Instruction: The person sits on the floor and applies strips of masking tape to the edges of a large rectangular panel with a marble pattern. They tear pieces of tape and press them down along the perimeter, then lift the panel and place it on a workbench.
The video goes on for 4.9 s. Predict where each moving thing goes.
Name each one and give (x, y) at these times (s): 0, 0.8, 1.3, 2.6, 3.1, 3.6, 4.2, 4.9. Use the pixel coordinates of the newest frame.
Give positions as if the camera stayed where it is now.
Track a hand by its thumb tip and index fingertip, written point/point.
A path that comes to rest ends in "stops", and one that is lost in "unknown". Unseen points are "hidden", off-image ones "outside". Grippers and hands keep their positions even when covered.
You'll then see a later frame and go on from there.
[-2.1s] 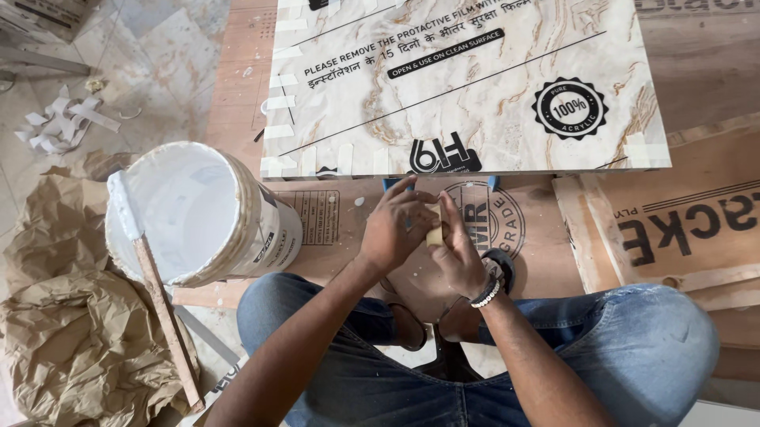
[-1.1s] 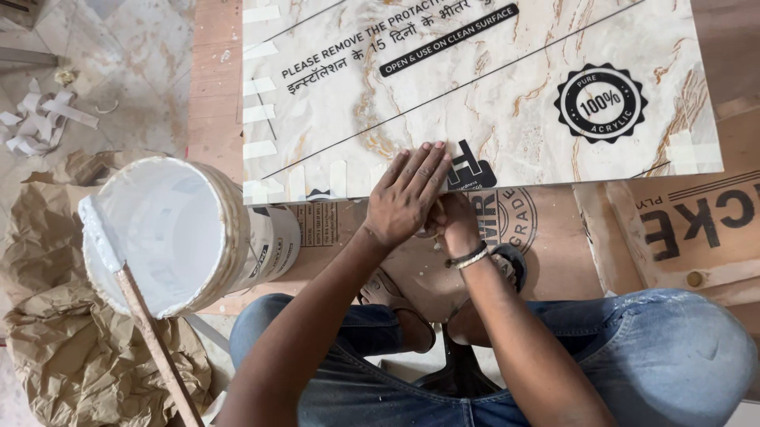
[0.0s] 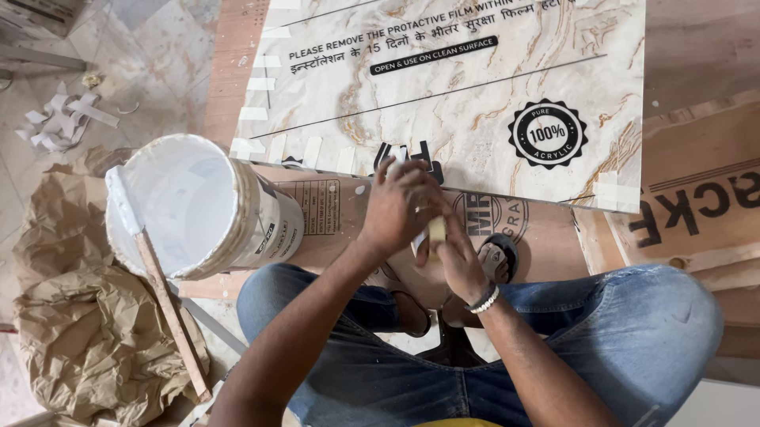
marble-patterned rectangular panel: (449, 74) (453, 83) (443, 75) (439, 79) (432, 76) (439, 79) (439, 79) (430, 79)
roll of masking tape: (432, 234) (435, 229) (461, 236) (455, 237) (469, 251) (483, 258) (477, 241) (466, 261)
left hand: (445, 209)/(440, 199) (445, 202)/(456, 162) (438, 216)/(441, 165) (473, 199)/(489, 169) (454, 200)/(462, 169) (491, 255)/(485, 236) (515, 203)/(506, 175) (494, 206)/(513, 173)
right hand: (431, 236)/(427, 201) (434, 214)/(429, 232) (453, 247)/(461, 213) (476, 211)/(474, 223) (462, 252)/(459, 231) (483, 271)/(498, 218) (490, 233)/(476, 233) (479, 241)/(470, 241)

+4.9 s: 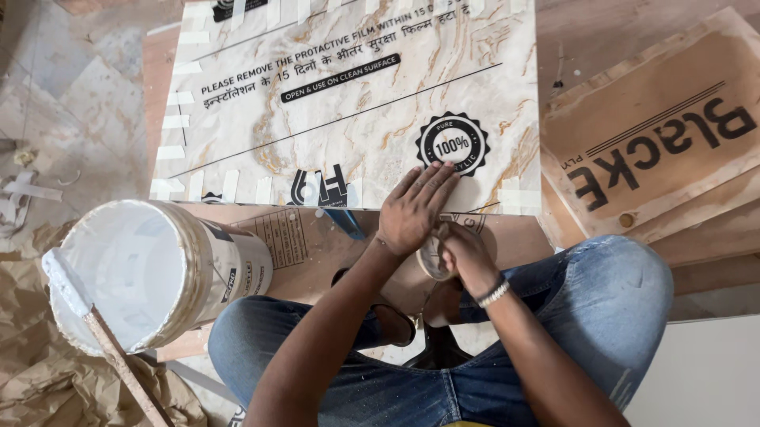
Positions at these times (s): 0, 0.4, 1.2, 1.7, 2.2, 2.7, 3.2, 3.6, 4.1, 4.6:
marble-patterned rectangular panel: (353, 95) (356, 93) (357, 93) (343, 99) (332, 129) (311, 120) (319, 116) (319, 116) (319, 116) (319, 125)
roll of masking tape: (437, 257) (477, 251) (491, 229) (521, 214) (489, 214) (404, 294) (375, 324) (378, 294) (384, 275) (396, 289)
left hand: (448, 200)/(456, 166) (480, 233)/(473, 227) (490, 216)/(508, 174) (469, 208)/(487, 176) (392, 260)/(408, 247) (291, 272)/(299, 235) (348, 283)/(340, 279) (350, 255)/(340, 242) (354, 269)/(344, 233) (326, 280)/(305, 234)
right hand: (445, 236)/(437, 237) (476, 269)/(480, 218) (498, 213)/(488, 204) (562, 186)/(534, 174) (486, 170)/(476, 169) (402, 285)/(400, 272) (367, 310)/(356, 293) (383, 289)/(374, 291) (373, 263)/(369, 267) (390, 308)/(391, 262)

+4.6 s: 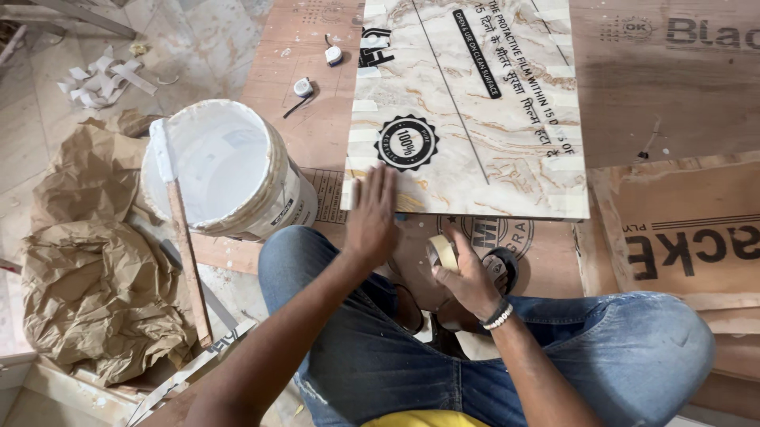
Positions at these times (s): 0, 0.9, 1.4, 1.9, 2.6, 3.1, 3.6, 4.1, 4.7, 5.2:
marble-patterned rectangular panel: (463, 71) (473, 64) (473, 64) (473, 64) (473, 64) (486, 72) (479, 73) stops
roll of masking tape: (443, 254) (429, 245) (431, 251) (434, 252) (454, 250) (450, 254) (427, 252) (485, 259) (474, 241) (463, 244)
left hand: (389, 219)/(390, 171) (442, 189)/(433, 181) (427, 218)/(441, 182) (395, 189)/(423, 154) (470, 192)/(462, 189) (477, 220)/(478, 174) (452, 199)/(471, 172) (498, 253)/(489, 250) (498, 202)/(497, 188) (487, 201)/(502, 175)
right hand: (434, 267)/(445, 230) (438, 227)/(426, 223) (436, 231)/(427, 222) (433, 242)/(426, 225) (457, 224)/(447, 225) (461, 233)/(447, 238) (447, 229)/(435, 232) (486, 276)/(502, 220) (486, 228)/(472, 229) (482, 221)/(477, 228)

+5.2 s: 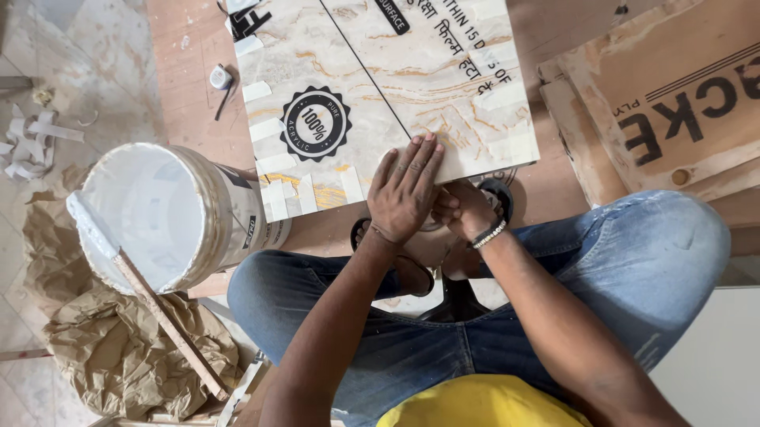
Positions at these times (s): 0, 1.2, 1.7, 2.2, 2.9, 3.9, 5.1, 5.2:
marble-patterned rectangular panel: (374, 42) (374, 42) (374, 42) (374, 42) (405, 4) (370, 8) (380, 50) (380, 51)
roll of masking tape: (432, 215) (470, 207) (448, 209) (447, 210) (569, 64) (667, 55) hidden hidden
left hand: (433, 175)/(438, 143) (476, 152)/(452, 113) (465, 184)/(477, 133) (462, 157)/(470, 129) (481, 190)/(460, 117) (296, 130)/(304, 145) (382, 210)/(374, 213) (383, 207)/(375, 211)
right hand: (444, 184)/(441, 193) (475, 188)/(462, 184) (448, 187)/(447, 188) (455, 185)/(446, 184) (513, 94)/(529, 33) (626, 72)/(667, 51) (609, 117)/(646, 134) (603, 130)/(633, 153)

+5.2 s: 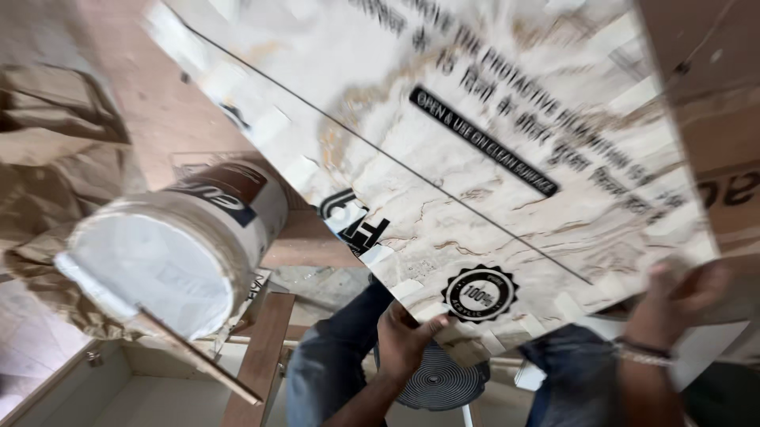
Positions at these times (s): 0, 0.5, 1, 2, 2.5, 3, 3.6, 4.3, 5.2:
marble-patterned rectangular panel: (457, 148) (505, 167) (704, 351) (678, 360) (697, 98) (467, 46) (404, 19) outside outside
left hand: (445, 322)/(428, 306) outside (232, 275)/(212, 279) (377, 392)/(387, 335) (317, 349)/(344, 296) (199, 262)/(233, 254) (93, 130)/(90, 148) (22, 42)/(28, 62) outside
right hand: (657, 250)/(669, 257) (641, 339)/(612, 330) outside outside outside outside outside outside outside

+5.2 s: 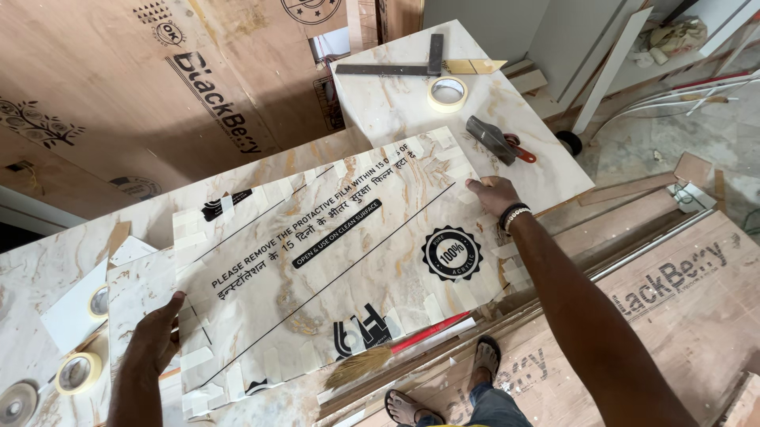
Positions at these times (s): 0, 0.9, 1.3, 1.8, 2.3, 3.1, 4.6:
marble-patterned rectangular panel: (344, 255) (390, 235) (368, 218) (353, 224) (343, 207) (337, 200) (355, 242)
left hand: (177, 295)/(187, 310) (256, 354)/(224, 340) (245, 353)/(200, 343) (229, 352)/(236, 358) (208, 345)/(208, 342) (197, 339)/(201, 344) (329, 280)/(289, 250)
right hand: (466, 183)/(475, 195) (549, 277)/(545, 281) (529, 242)/(528, 248) (512, 239)/(505, 235) (511, 224)/(504, 224) (510, 224)/(503, 228) (387, 261)/(400, 216)

